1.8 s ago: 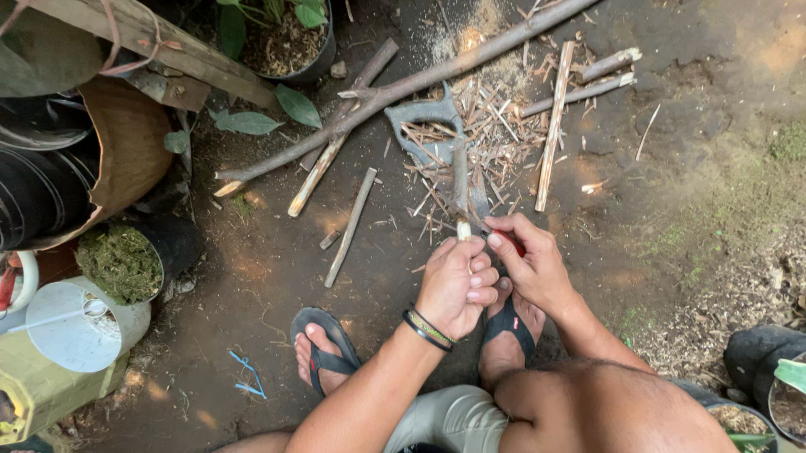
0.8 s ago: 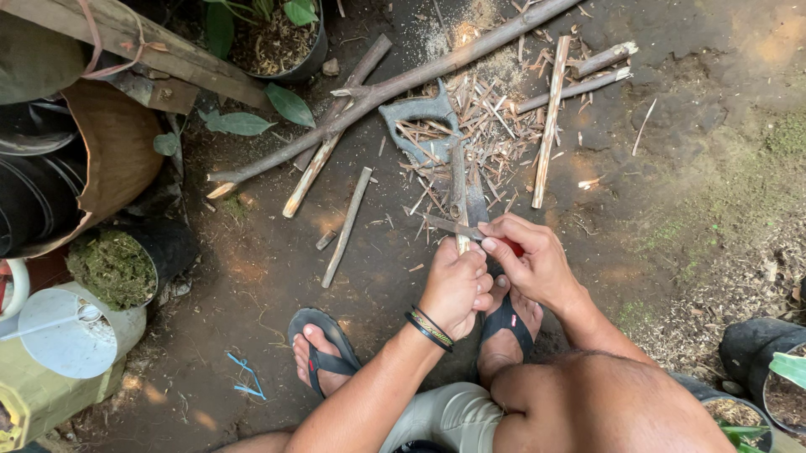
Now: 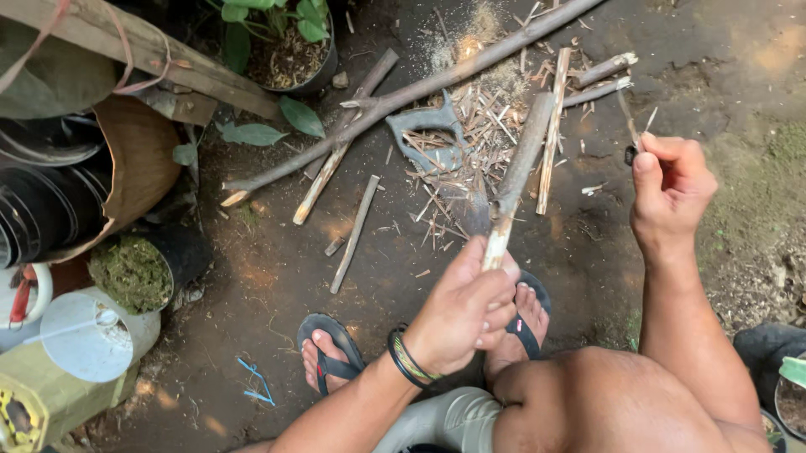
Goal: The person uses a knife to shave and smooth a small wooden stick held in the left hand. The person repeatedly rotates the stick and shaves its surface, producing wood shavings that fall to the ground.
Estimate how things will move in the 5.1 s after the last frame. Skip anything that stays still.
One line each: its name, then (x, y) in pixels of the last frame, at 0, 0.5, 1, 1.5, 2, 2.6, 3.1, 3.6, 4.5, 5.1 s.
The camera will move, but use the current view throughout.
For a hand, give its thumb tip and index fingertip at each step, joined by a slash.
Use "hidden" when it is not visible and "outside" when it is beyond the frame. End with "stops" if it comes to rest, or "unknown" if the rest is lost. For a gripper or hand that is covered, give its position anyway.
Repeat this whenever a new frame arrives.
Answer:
short wooden stick, partly peeled: (510, 195) (490, 196) (405, 230) (360, 259) (363, 247) (352, 259) (377, 242) (382, 229) (388, 236) (396, 251)
red-handled knife: (635, 141) (504, 237) (430, 260) (537, 172) (382, 287) (521, 168) (391, 283) (402, 252) (402, 270) (514, 131)
left hand: (509, 273)/(506, 268) (492, 271)/(487, 279) (415, 309)/(412, 316) (371, 329)/(359, 331) (374, 317)/(355, 347) (366, 326)/(358, 326) (386, 314)/(377, 341) (392, 295)/(386, 313) (393, 307)/(372, 333) (390, 326)/(390, 323)
right hand: (631, 146)/(629, 145) (502, 245)/(523, 215) (431, 279)/(448, 255) (543, 172)/(550, 174) (379, 298)/(389, 268) (525, 171)/(534, 171) (388, 297)/(401, 267) (401, 266)/(416, 235) (400, 286)/(413, 252) (512, 142)/(515, 139)

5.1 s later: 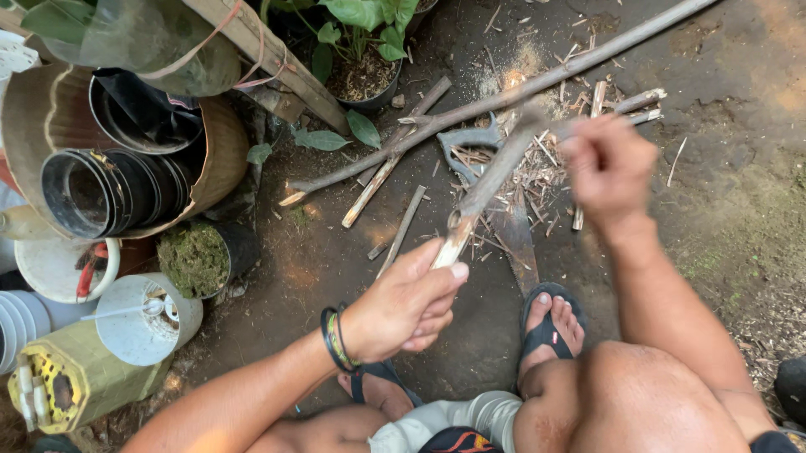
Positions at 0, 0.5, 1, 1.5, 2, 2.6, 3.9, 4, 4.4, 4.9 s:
short wooden stick, partly peeled: (471, 208) (486, 200) (479, 201) (476, 198) (450, 210) (468, 210) (454, 208) (474, 227) (457, 210) (474, 227)
red-handled knife: (565, 131) (496, 230) (491, 225) (500, 209) (553, 185) (494, 220) (490, 196) (591, 107) (507, 211) (584, 126)
left hand: (460, 271)/(457, 272) (466, 253)/(468, 255) (465, 255)/(463, 269) (463, 243)/(469, 263) (452, 260)/(442, 264) (463, 260)/(473, 255) (471, 274)/(466, 265) (472, 300)/(472, 283) (468, 274)/(468, 263) (474, 297)/(471, 283)
right hand: (564, 139)/(566, 138) (497, 246)/(509, 215) (489, 240)/(505, 208) (494, 224)/(512, 197) (564, 195)/(570, 179) (490, 238)/(508, 207) (494, 202)/(509, 191) (594, 105)/(593, 112) (516, 219)/(524, 194) (583, 123)/(586, 122)

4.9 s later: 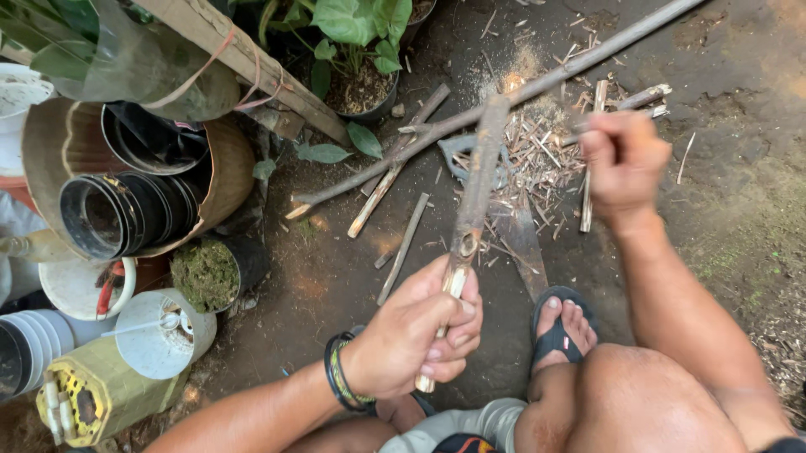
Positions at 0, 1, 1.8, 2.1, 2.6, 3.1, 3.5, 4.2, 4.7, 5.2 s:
short wooden stick, partly peeled: (467, 237) (448, 230) (449, 221) (456, 218) (459, 222) (451, 224) (449, 217) (452, 224) stops
red-handled knife: (583, 125) (498, 204) (468, 238) (582, 137) (488, 247) (489, 213) (507, 220) (470, 253) (506, 225) (473, 256)
left hand: (468, 308)/(465, 293) (479, 280)/(466, 276) (470, 281)/(455, 277) (469, 286)/(461, 295) (477, 274)/(451, 313) (478, 271)/(473, 277) (479, 302)/(457, 283) (481, 300)/(470, 280) (486, 314)/(462, 290) (485, 319)/(480, 282)
right hand: (582, 122)/(584, 120) (526, 183)/(532, 187) (475, 245)/(488, 216) (583, 137)/(586, 139) (479, 267)/(496, 227) (497, 212)/(517, 214) (515, 236)/(524, 207) (472, 269)/(482, 232) (515, 240)/(522, 214) (472, 276)/(485, 239)

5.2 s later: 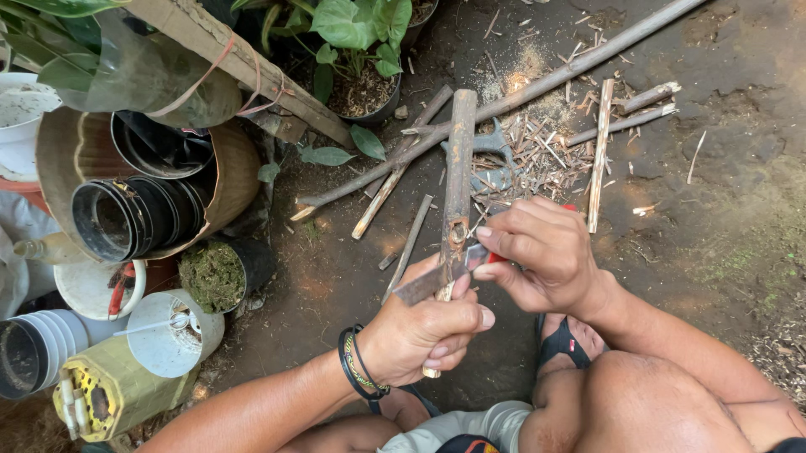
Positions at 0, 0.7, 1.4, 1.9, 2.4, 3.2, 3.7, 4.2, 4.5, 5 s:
short wooden stick, partly peeled: (455, 224) (461, 213) (456, 214) (457, 201) (447, 199) (449, 197) (451, 196) (439, 193) (444, 195) (451, 196)
red-handled knife: (475, 255) (480, 254) (532, 164) (475, 252) (481, 217) (468, 237) (535, 179) (475, 212) (551, 115) (474, 241)
left hand: (487, 319)/(483, 281) (488, 313)/(485, 263) (476, 308)/(454, 277) (484, 300)/(464, 273) (476, 286)/(460, 268) (468, 270)/(463, 262) (471, 273)/(459, 261) (459, 267)/(448, 258) (463, 278)/(450, 266) (476, 271)/(462, 249)
right hand: (474, 276)/(488, 239) (485, 274)/(498, 243) (539, 158)/(546, 151) (480, 270)/(484, 236) (485, 226)/(505, 203) (469, 252)/(480, 223) (543, 183)/(550, 177) (470, 228)/(490, 205) (549, 119)/(558, 120) (475, 254)/(485, 224)

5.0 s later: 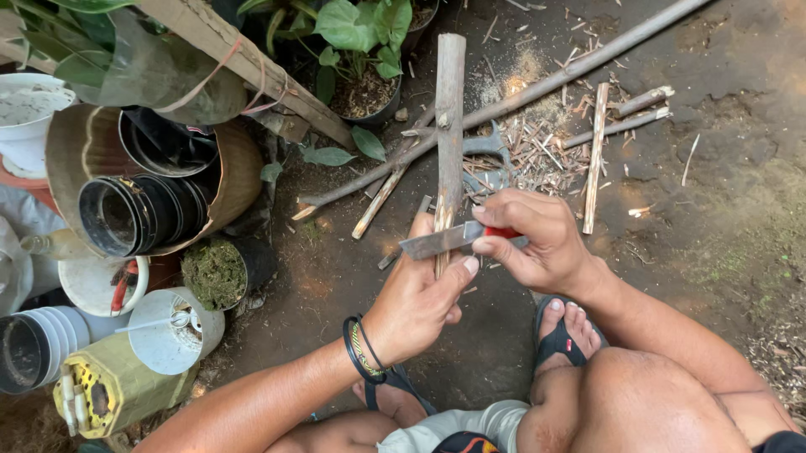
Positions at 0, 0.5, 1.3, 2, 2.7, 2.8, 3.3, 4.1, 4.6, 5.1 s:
short wooden stick, partly peeled: (450, 186) (480, 205) (476, 201) (466, 193) (467, 193) (472, 200) (478, 203) (476, 212) (474, 206) (476, 199)
red-handled knife: (472, 232) (559, 125) (568, 114) (486, 223) (507, 195) (612, 121) (497, 229) (651, 96) (508, 235) (492, 234)
left hand: (473, 260)/(460, 239) (485, 279)/(469, 266) (479, 283)/(465, 273) (471, 250)/(479, 240) (477, 249)/(474, 240) (475, 257)/(464, 260) (469, 259)/(467, 264) (473, 271)/(466, 269) (464, 264)/(469, 263) (468, 264)/(472, 264)
right hand: (473, 245)/(483, 215) (548, 129)/(552, 128) (567, 114)/(573, 119) (482, 235)/(500, 205) (514, 209)/(529, 184) (610, 116)/(608, 129) (503, 247)/(516, 213) (621, 123)/(633, 123) (517, 247)/(526, 221) (486, 249)/(505, 219)

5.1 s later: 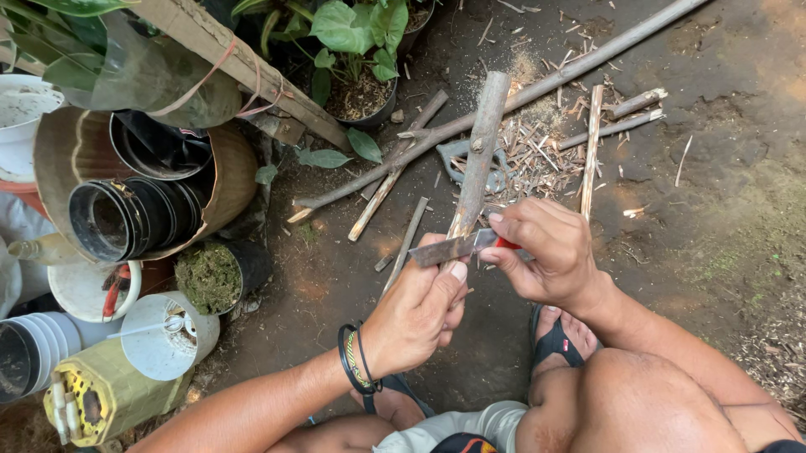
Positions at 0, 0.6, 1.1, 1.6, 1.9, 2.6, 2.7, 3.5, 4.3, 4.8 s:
short wooden stick, partly peeled: (469, 205) (470, 203) (453, 207) (458, 209) (459, 224) (494, 217) (496, 214) (497, 208) (495, 212) (493, 214)
red-handled knife: (485, 239) (520, 220) (490, 210) (477, 235) (498, 200) (530, 234) (523, 234) (513, 232) (509, 195) (509, 238)
left hand: (462, 270)/(466, 269) (474, 271)/(468, 259) (461, 273)/(456, 260) (465, 262)/(456, 265) (465, 269)/(455, 271) (497, 251)/(495, 254) (504, 253)/(500, 254) (509, 251)/(507, 250) (504, 255)/(501, 252) (505, 256)/(501, 254)
right hand: (480, 255)/(498, 224) (529, 228)/(539, 211) (496, 206)/(512, 191) (484, 248)/(496, 229) (502, 203)/(510, 196) (536, 240)/(537, 229) (530, 242)/(532, 231) (521, 238)/(527, 237) (512, 207)/(517, 201) (517, 244)/(523, 241)

